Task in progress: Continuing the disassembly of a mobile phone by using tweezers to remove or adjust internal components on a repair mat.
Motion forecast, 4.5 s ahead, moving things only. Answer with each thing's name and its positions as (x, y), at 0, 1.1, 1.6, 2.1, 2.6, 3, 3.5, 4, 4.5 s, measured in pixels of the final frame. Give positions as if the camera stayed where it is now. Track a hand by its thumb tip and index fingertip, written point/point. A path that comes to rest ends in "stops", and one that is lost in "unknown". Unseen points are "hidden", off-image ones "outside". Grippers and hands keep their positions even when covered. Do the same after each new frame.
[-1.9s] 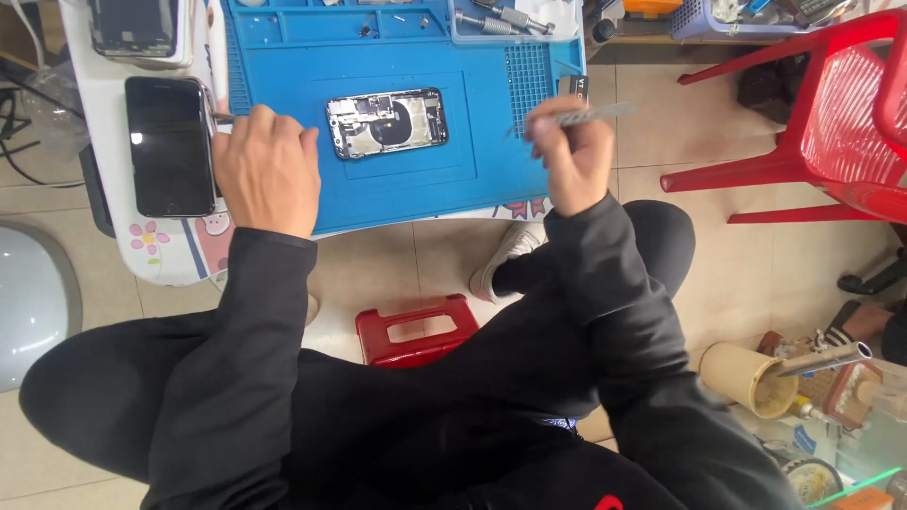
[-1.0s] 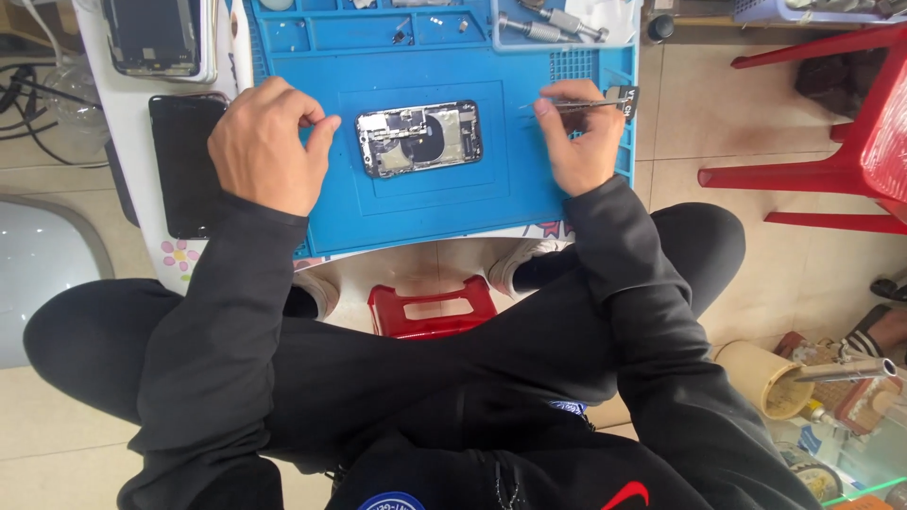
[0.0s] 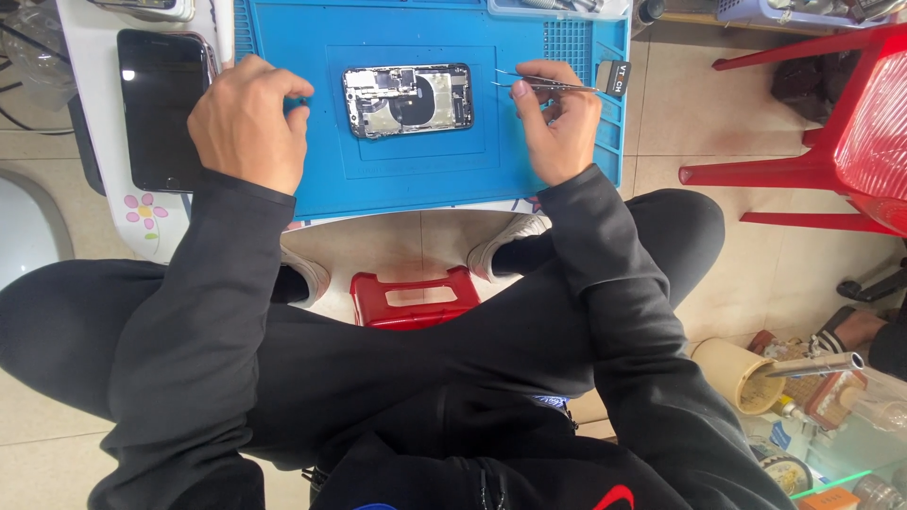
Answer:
opened phone chassis: (408, 101) (435, 112) (442, 120) stops
curved metal tweezers: (550, 84) (570, 98) (496, 149) (490, 148) (489, 148) (489, 147) (488, 148) (490, 150) (532, 56)
left hand: (299, 110)/(305, 94) (398, 114)/(430, 86) (414, 114)/(437, 96) (419, 113)/(438, 99) (416, 110)/(437, 99) (418, 109)/(437, 96) (415, 114)/(438, 103) stops
right hand: (520, 82)/(516, 73) (542, 89)/(541, 90) (468, 144)/(470, 145) (459, 142)/(457, 140) (459, 142)/(457, 140) (457, 142)/(455, 139) (459, 142)/(457, 142) (458, 143)/(457, 141) (502, 53)/(500, 51)

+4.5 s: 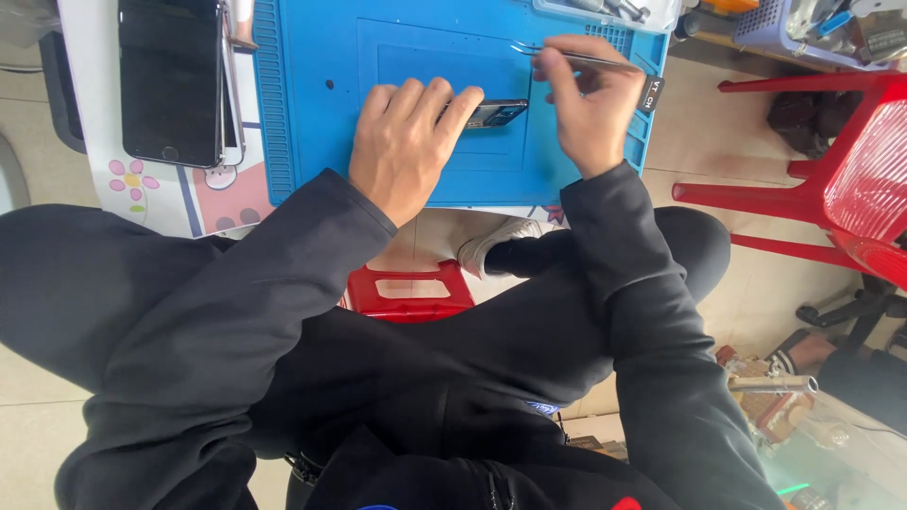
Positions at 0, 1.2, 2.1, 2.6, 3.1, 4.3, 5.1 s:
opened phone chassis: (475, 115) (469, 109) (464, 99) (464, 100) (465, 100) (470, 106) (462, 98)
curved metal tweezers: (578, 58) (538, 45) (513, 148) (509, 150) (507, 152) (570, 148) (559, 149)
left hand: (442, 104)/(473, 89) (444, 98)/(468, 78) (450, 116)/(467, 63) (450, 115)/(470, 64) (451, 109)/(469, 63) (437, 103)/(470, 73) (419, 101)/(462, 54)
right hand: (547, 50)/(544, 47) (508, 41)/(503, 41) (485, 139)/(485, 132) (481, 138)/(480, 137) (479, 139)/(480, 137) (576, 141)/(566, 131) (566, 141)/(557, 135)

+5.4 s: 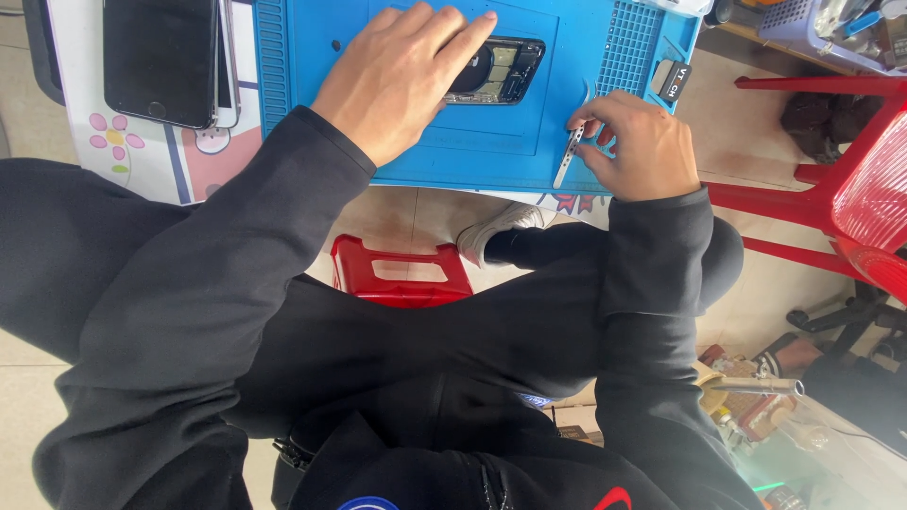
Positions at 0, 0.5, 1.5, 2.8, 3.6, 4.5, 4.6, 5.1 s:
curved metal tweezers: (572, 137) (587, 131) (552, 125) (530, 106) (530, 104) (535, 117) (528, 125) (524, 129)
left hand: (434, 74)/(483, 19) (437, 72)/(483, 28) (441, 68)/(487, 41) (443, 89)/(480, 26) (442, 71)/(481, 27) (447, 94)/(481, 24) (446, 89)/(481, 24) (442, 79)/(479, 22)
right hand: (575, 139)/(574, 127) (567, 129)/(582, 124) (525, 134)/(528, 127) (502, 103)/(496, 114) (503, 99)/(496, 110) (503, 109)/(498, 105) (495, 115)/(492, 110) (497, 117)/(491, 113)

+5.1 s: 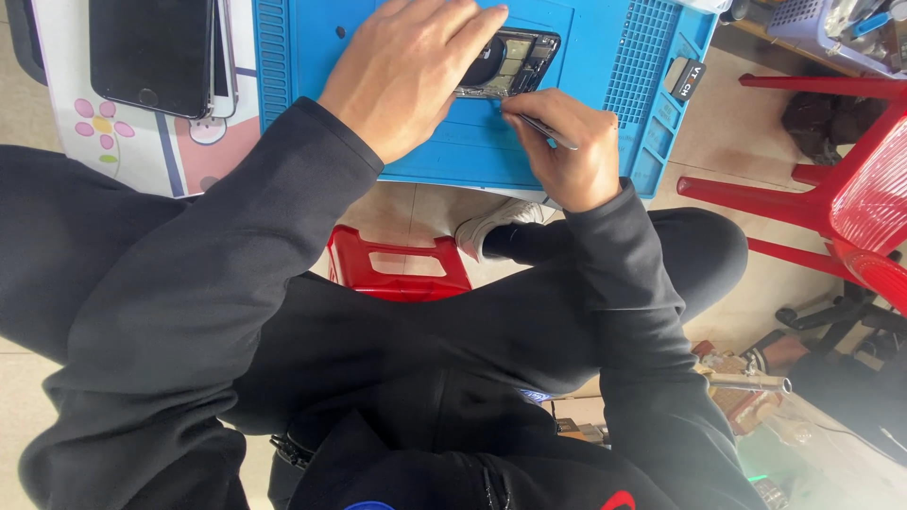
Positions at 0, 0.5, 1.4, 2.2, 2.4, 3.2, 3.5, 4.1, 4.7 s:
opened phone chassis: (488, 62) (488, 61) (487, 59) (485, 60) (480, 57) (476, 52) (487, 52) (469, 56) (464, 59)
curved metal tweezers: (537, 126) (537, 124) (540, 120) outside outside (610, 81) (618, 71) outside outside
left hand: (452, 71)/(495, 12) (449, 67)/(497, 11) (457, 79)/outside (448, 77)/(494, 14) (455, 82)/(493, 6) (494, 97)/(511, 16) (475, 60)/(486, 36) (455, 94)/(474, 21) (455, 99)/(474, 12)
right hand: (509, 112)/(504, 108) (509, 114)/(505, 107) (511, 111)/(505, 104) outside outside (588, 73)/(569, 80) (591, 60)/(572, 61) outside outside

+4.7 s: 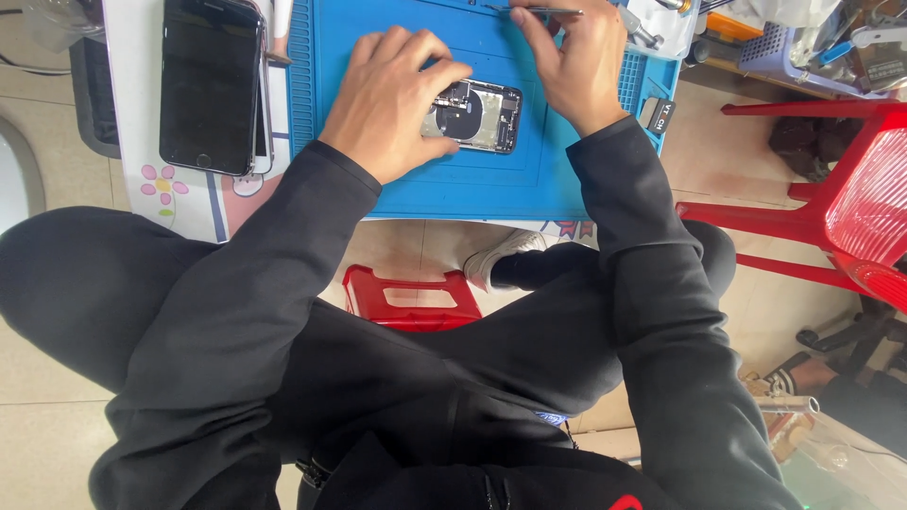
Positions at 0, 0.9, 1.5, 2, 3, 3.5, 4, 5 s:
opened phone chassis: (459, 113) (477, 116) (477, 116) (477, 116) (468, 109) (469, 110) (464, 110) (462, 110)
curved metal tweezers: (539, 10) (584, 111) (568, 176) (570, 165) (576, 136) stops
tiny metal phone component: hidden (503, 114) (503, 108) (500, 114) (475, 150) (477, 151) hidden hidden
left hand: (454, 145)/(465, 75) (498, 114)/(511, 109) (496, 103)/(507, 105) (496, 111)/(504, 109) (438, 134)/(469, 73) (435, 135)/(470, 71) (429, 128)/(465, 69) (431, 123)/(467, 66)
right hand: (518, 6)/(517, 5) (566, 107)/(547, 108) (578, 166)/(566, 162) (504, 115)/(500, 120) (486, 144)/(485, 152) (487, 143)/(487, 151) (475, 134)/(474, 142) (474, 130)/(470, 139)

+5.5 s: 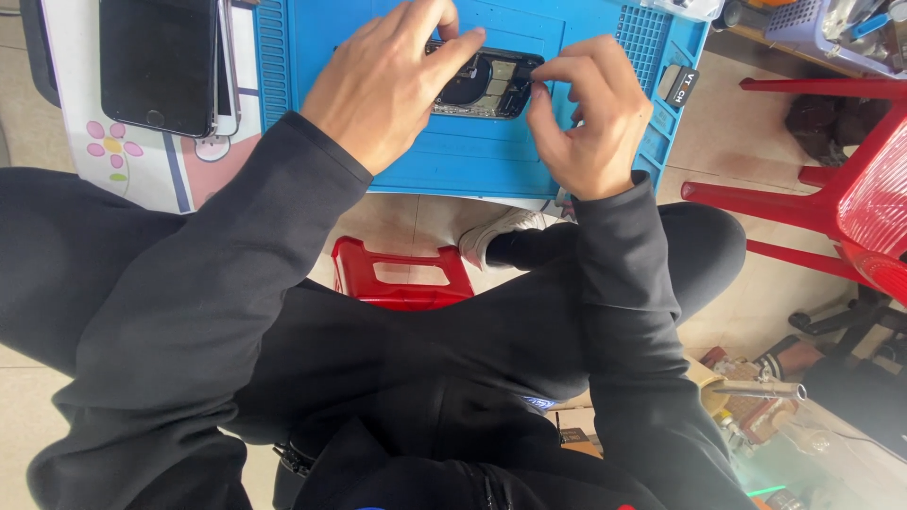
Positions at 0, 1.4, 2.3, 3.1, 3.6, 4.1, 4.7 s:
curved metal tweezers: (578, 120) (578, 120) (578, 120) (610, 155) (561, 178) (556, 150) (561, 144)
left hand: (410, 67)/(466, 36) (430, 79)/(474, 46) (462, 102)/(475, 48) (464, 101)/(477, 38) (460, 104)/(479, 51) (477, 102)/(486, 43) (481, 123)/(476, 112)
right hand: (546, 83)/(538, 81) (477, 97)/(507, 60) (525, 88)/(550, 44) (598, 155)/(594, 143) (530, 171)/(529, 170) (527, 141)/(524, 132) (531, 136)/(525, 130)

